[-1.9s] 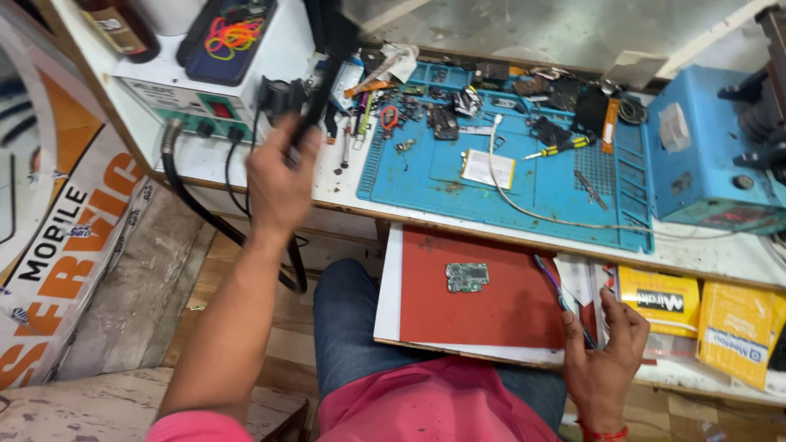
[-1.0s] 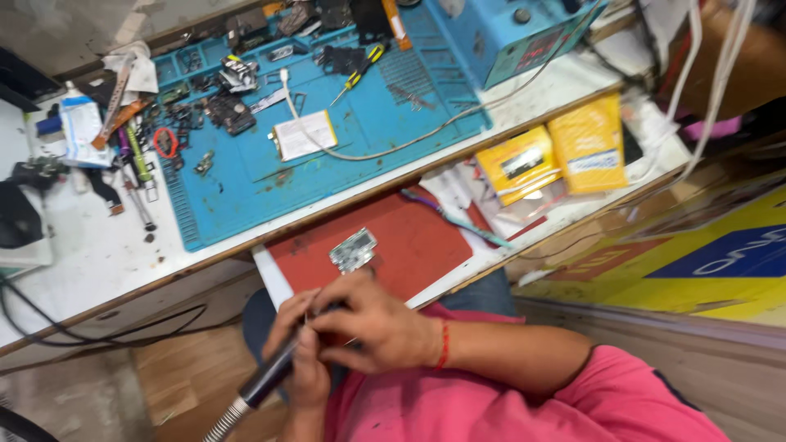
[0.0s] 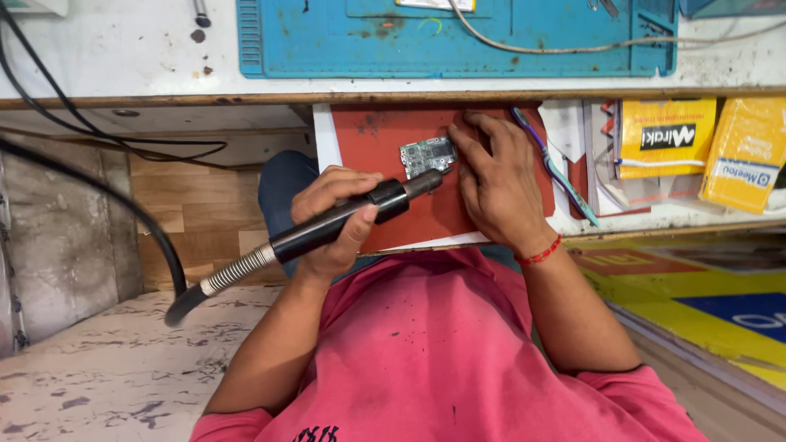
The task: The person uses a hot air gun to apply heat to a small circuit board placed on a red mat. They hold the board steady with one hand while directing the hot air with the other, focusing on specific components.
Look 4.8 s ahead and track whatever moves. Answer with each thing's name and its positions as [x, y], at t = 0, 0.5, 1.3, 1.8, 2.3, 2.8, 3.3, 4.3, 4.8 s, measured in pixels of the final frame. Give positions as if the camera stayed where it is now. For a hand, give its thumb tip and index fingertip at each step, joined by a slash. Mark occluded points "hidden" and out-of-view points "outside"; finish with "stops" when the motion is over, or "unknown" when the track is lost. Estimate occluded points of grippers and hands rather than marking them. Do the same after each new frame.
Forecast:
black hot air gun: [332, 222] [315, 217] [332, 226] [324, 228] [313, 218] [312, 215] [318, 225] [335, 226] [329, 223]
left hand: [370, 201]/[367, 178] [365, 200]/[362, 180] [372, 199]/[365, 176] [358, 198]/[353, 180] [356, 194]/[354, 180] [356, 191]/[351, 179] [357, 196]/[352, 184] [375, 206]/[369, 191] [372, 200]/[367, 185]
right hand: [459, 163]/[449, 123] [461, 168]/[447, 130] [457, 167]/[444, 128] [457, 169]/[444, 129] [458, 170]/[444, 138] stops

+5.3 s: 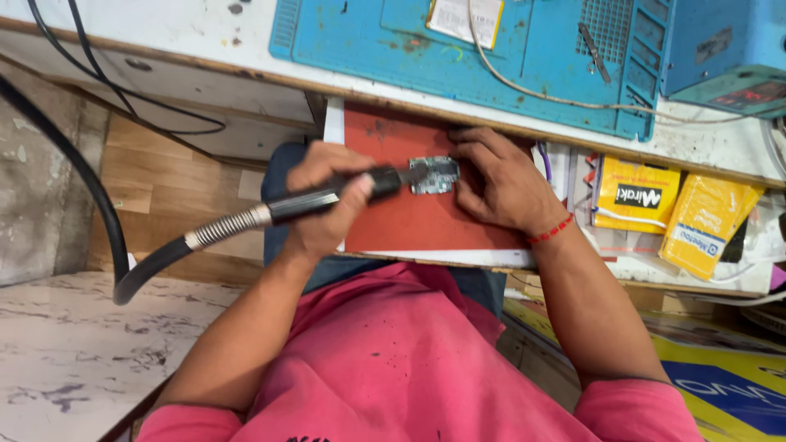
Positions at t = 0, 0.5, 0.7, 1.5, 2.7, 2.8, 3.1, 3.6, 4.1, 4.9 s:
black hot air gun: [322, 199] [333, 208] [329, 209] [333, 206] [339, 207] [334, 198] [338, 193] [346, 205] [348, 206] [336, 207]
left hand: [369, 182]/[365, 169] [377, 187]/[371, 167] [378, 180]/[371, 163] [380, 190]/[377, 172] [386, 192]/[380, 172] [387, 191]/[380, 169] [388, 188]/[383, 166] [393, 192]/[387, 169] [393, 194]/[387, 171] [385, 180]/[384, 164]
right hand: [461, 181]/[453, 152] [457, 175]/[448, 146] [460, 171]/[454, 142] [460, 176]/[451, 143] [462, 178]/[455, 147] [462, 179]/[458, 147] [464, 181]/[465, 148] [465, 184]/[466, 153] [466, 184]/[467, 152] [470, 181]/[474, 147]

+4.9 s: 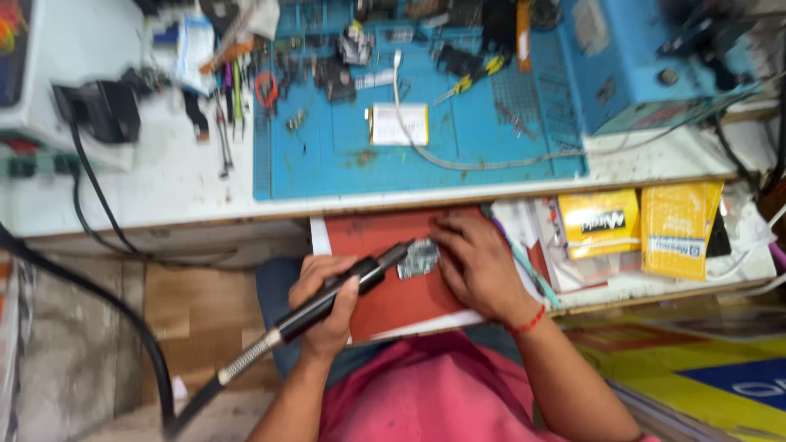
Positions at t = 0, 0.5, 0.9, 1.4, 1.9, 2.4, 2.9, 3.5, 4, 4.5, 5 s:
black hot air gun: [322, 302] [312, 292] [315, 292] [321, 296] [326, 292] [324, 303] [305, 300] [305, 300] [309, 300] [305, 298] [319, 302]
left hand: [358, 267]/[355, 253] [345, 272]/[342, 258] [346, 267]/[341, 254] [357, 272]/[354, 261] [363, 272]/[356, 257] [359, 278]/[357, 266] [339, 280]/[339, 261] [338, 281]/[340, 263] [342, 276]/[342, 258] [336, 273]/[333, 256] [354, 283]/[345, 263]

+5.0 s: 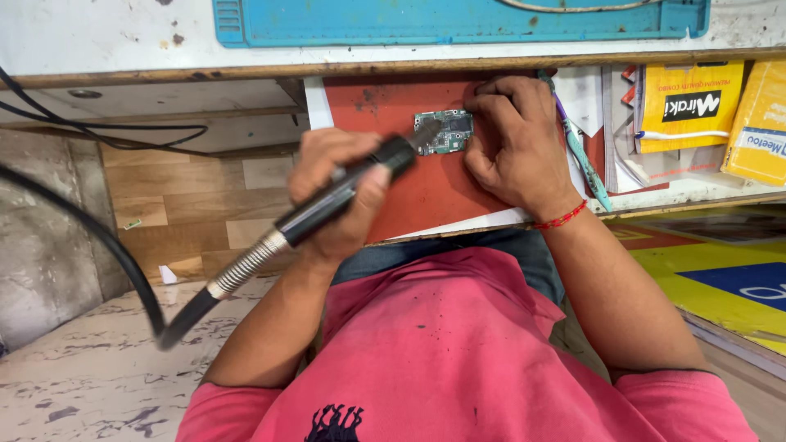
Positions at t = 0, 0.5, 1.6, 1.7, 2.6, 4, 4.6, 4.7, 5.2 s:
black hot air gun: [335, 199] [341, 207] [328, 201] [324, 200] [331, 203] [327, 198] [329, 200] [320, 194] [319, 199]
left hand: [382, 176]/[369, 150] [393, 189]/[383, 166] [376, 174]/[367, 155] [369, 170]/[360, 154] [379, 175]/[373, 156] [373, 168]/[365, 151] [380, 175]/[369, 157] [362, 159]/[354, 142] [365, 163]/[359, 147]
right hand: [476, 139]/[472, 105] [476, 138]/[471, 104] [471, 144]/[465, 107] [472, 146]/[463, 112] stops

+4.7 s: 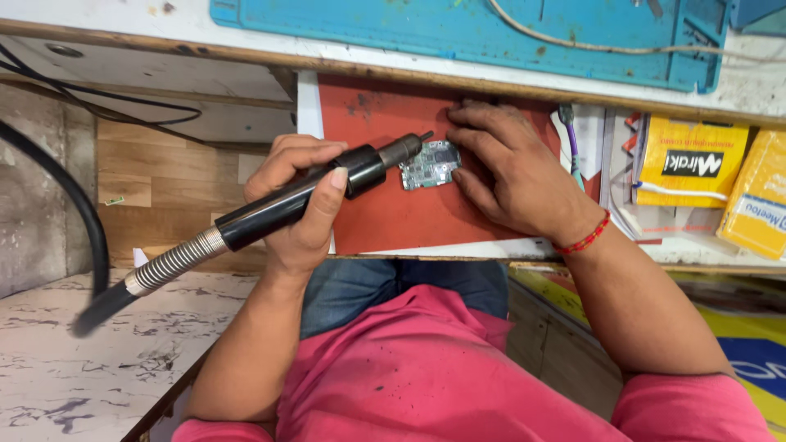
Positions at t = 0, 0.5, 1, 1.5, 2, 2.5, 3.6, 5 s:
black hot air gun: [291, 204] [289, 209] [284, 213] [296, 217] [311, 231] [307, 212] [303, 217] [299, 224]
left hand: [342, 172]/[337, 152] [345, 177]/[341, 159] [338, 177]/[333, 160] [356, 196]/[351, 175] [371, 217]/[365, 196] [367, 191]/[354, 166] [361, 198]/[354, 176] [363, 217]/[361, 193]

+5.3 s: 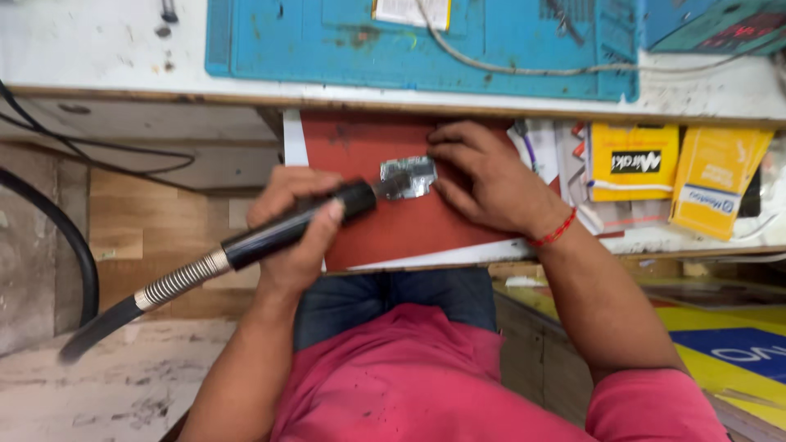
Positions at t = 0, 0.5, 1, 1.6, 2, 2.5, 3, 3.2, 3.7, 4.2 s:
left hand: [336, 206]/[331, 185] [342, 205]/[333, 186] [348, 217]/[342, 197] [325, 191]/[318, 173] [350, 213]/[342, 191] [350, 204]/[339, 185] [346, 208]/[338, 189] [345, 215]/[335, 191] [339, 209]/[333, 192] [325, 197]/[318, 181]

